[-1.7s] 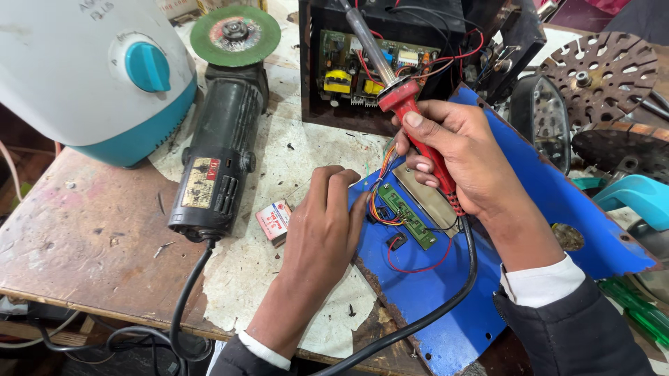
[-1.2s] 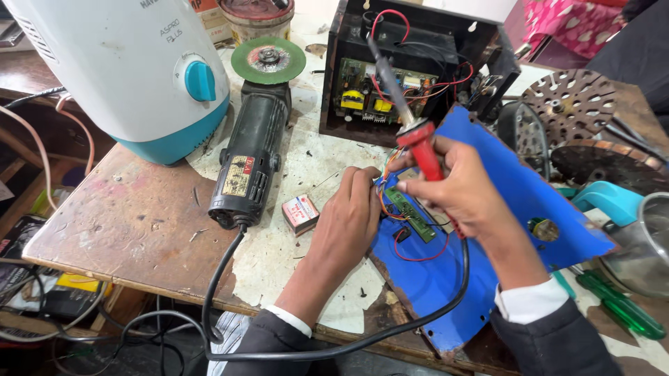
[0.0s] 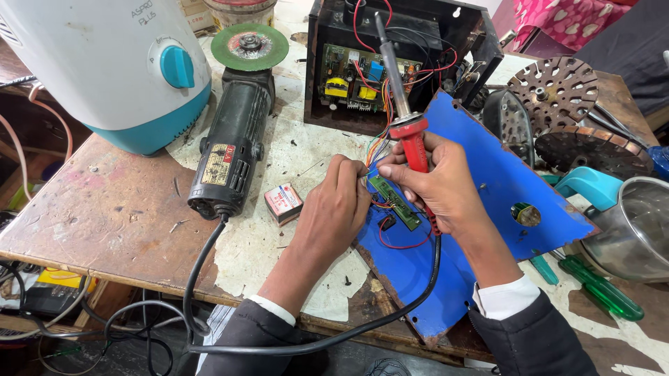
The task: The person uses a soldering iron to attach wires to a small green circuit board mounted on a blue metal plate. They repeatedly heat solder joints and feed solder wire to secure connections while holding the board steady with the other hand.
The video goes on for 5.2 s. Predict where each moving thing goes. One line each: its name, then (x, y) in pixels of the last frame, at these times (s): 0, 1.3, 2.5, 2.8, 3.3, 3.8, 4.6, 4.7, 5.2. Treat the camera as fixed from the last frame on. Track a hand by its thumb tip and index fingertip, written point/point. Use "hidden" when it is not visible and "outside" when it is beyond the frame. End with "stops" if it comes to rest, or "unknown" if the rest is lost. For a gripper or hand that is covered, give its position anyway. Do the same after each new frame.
red-handled soldering iron: (411, 138) (413, 136) (509, 183) (520, 219) (498, 263) (491, 247) (483, 250) stops
left hand: (365, 181)/(360, 171) (368, 187)/(363, 174) (375, 208)/(370, 200) (364, 217)/(379, 208) (374, 217)/(376, 208) (376, 211)/(379, 196) (373, 211)/(381, 197) (374, 212)/(381, 198) (376, 215)/(382, 202)
right hand: (381, 170)/(393, 153) (386, 168)/(395, 154) (491, 211)/(526, 193) (507, 240)/(513, 227) (508, 273)/(519, 298) (498, 261)/(510, 257) (490, 260)/(507, 265) (486, 260)/(506, 266) (481, 260)/(503, 266)

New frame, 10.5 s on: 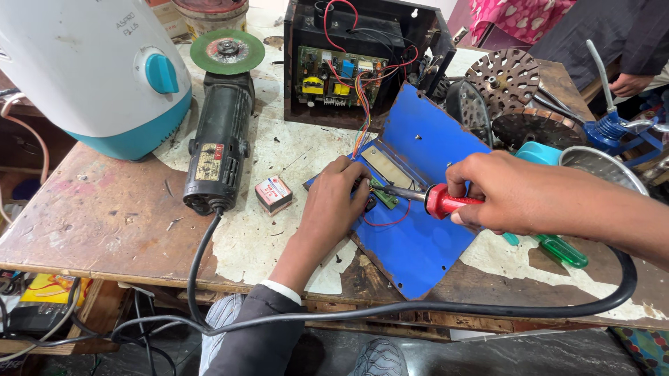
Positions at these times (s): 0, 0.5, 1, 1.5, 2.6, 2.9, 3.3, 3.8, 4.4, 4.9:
red-handled soldering iron: (444, 202) (446, 203) (452, 199) (449, 202) (446, 205) (445, 204) (451, 197) (456, 202) (456, 201) (461, 206)
right hand: (454, 222)/(463, 207) (456, 222)/(468, 211) (463, 215)/(478, 212) (459, 218)/(468, 211) (459, 219)/(470, 215) (456, 223)/(468, 216) (461, 214)/(473, 209) (465, 218)/(480, 218) (465, 227)/(478, 214) (462, 219)/(477, 221)

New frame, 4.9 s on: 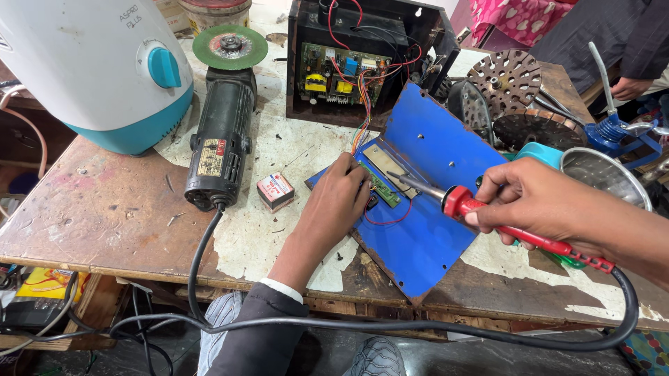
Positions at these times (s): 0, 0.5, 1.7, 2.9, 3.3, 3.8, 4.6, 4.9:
red-handled soldering iron: (463, 205) (458, 210) (445, 207) (459, 194) (452, 196) (444, 201) stops
right hand: (464, 218)/(479, 220) (460, 230)/(475, 220) (447, 226)/(462, 220) (460, 211)/(481, 204) (455, 216)/(475, 208) (449, 220)/(466, 213) (451, 218)/(461, 212) (449, 219)/(470, 213)

